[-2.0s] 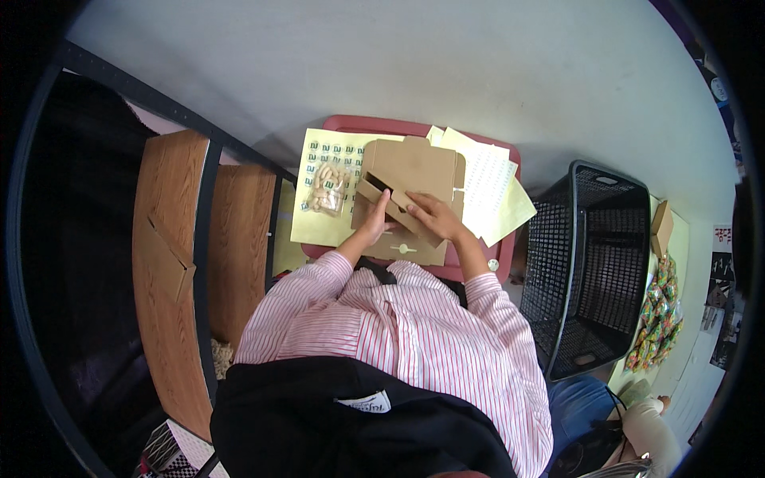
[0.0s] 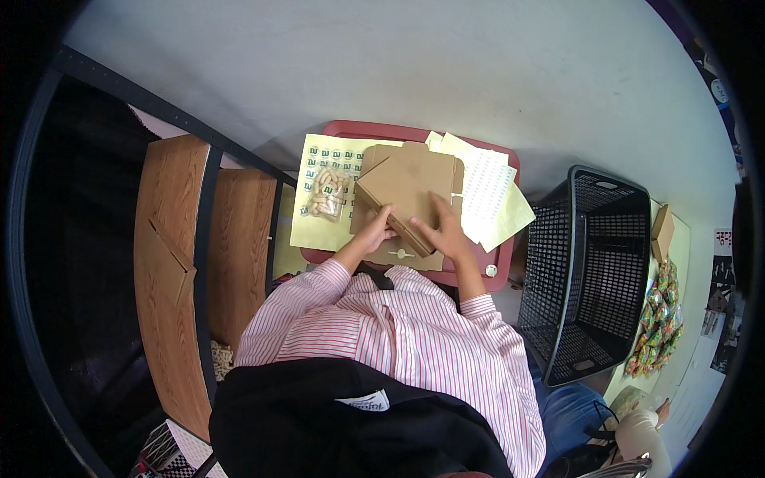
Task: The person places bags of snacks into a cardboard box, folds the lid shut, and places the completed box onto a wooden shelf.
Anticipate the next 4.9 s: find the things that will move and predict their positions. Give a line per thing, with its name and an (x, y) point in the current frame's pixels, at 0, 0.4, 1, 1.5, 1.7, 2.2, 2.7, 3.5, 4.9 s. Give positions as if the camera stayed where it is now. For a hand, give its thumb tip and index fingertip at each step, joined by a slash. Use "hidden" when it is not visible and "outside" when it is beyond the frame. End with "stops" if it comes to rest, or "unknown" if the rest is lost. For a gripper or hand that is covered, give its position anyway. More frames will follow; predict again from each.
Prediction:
brown cardboard mailer box: (404, 194) (416, 210) (429, 215) (431, 219) (433, 217) (266, 164) (135, 262) (194, 225) (158, 263)
left hand: (392, 203)/(396, 204) (402, 213)/(401, 212) (411, 226)/(410, 217) (411, 222)/(408, 223) (415, 236)/(411, 226) (265, 200)/(260, 188) (134, 284)/(143, 277) (178, 262)/(182, 250) (150, 270)/(144, 267)
right hand: (411, 228)/(433, 194) (428, 225)/(439, 217) (423, 225)/(435, 212) (424, 223)/(438, 211) (426, 225)/(441, 213) (451, 221)/(452, 213) (446, 223)/(449, 215) (431, 222)/(430, 209) (385, 242)/(381, 222)

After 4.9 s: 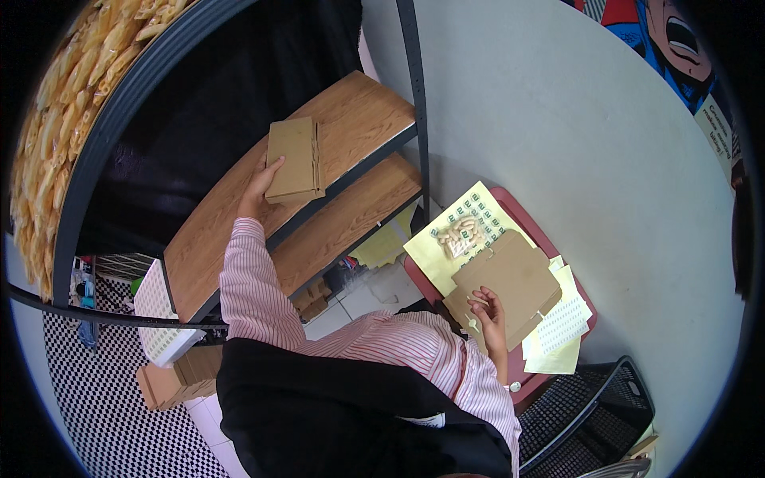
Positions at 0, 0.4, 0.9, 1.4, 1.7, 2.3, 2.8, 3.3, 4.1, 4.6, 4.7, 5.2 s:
clear bag of snacks: (461, 237) (461, 237) (461, 237) (461, 237) (461, 237) (462, 229) (484, 311) (488, 301) (496, 301) stops
left hand: (282, 157)/(274, 150) (315, 152)/(289, 139) (316, 151)/(293, 134) (311, 148)/(296, 126) (424, 214)/(424, 187) (450, 246)/(447, 219) (482, 314)/(488, 295) (481, 298)/(486, 288) (459, 279)/(460, 258) (456, 287)/(474, 274) (448, 291)/(469, 278) (444, 297)/(469, 280)
right hand: (475, 305)/(482, 288) (477, 308)/(483, 292) (512, 311)/(518, 303) (507, 338)/(524, 338) (508, 336)/(522, 337) (512, 336)/(533, 332) (480, 317)/(483, 307) (497, 314)/(513, 312) (518, 323)/(530, 329) (513, 342)/(519, 335) (510, 347)/(516, 334) (499, 355)/(513, 336)

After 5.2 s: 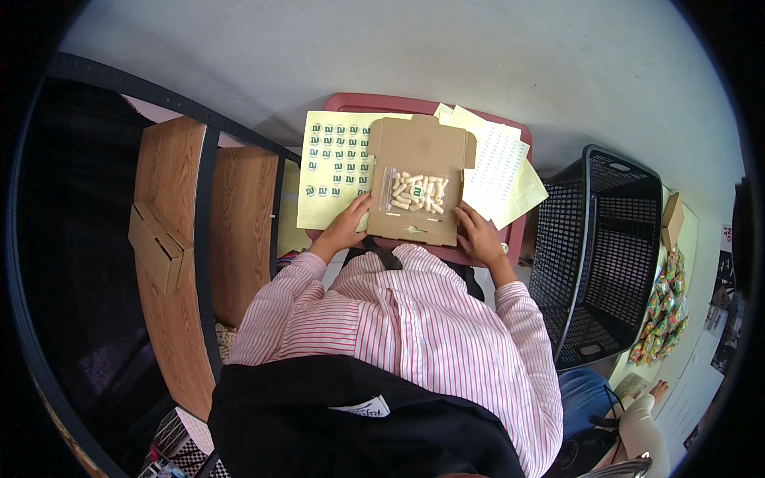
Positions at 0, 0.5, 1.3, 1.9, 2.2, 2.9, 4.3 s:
clear bag of snacks: (415, 191) (415, 191) (415, 192) (416, 189) (416, 189) (420, 192) (418, 207)
left hand: (368, 230)/(374, 197) (374, 213)/(371, 198) (378, 228)/(380, 214) (380, 212)/(380, 207) (380, 219)/(380, 200) (396, 224)/(409, 170) (377, 176)/(380, 178)
right hand: (462, 235)/(458, 209) (453, 223)/(457, 210) (447, 236)/(449, 224) (450, 222)/(453, 218) (452, 227)/(452, 224) (449, 216)/(467, 185) (458, 188)/(460, 190)

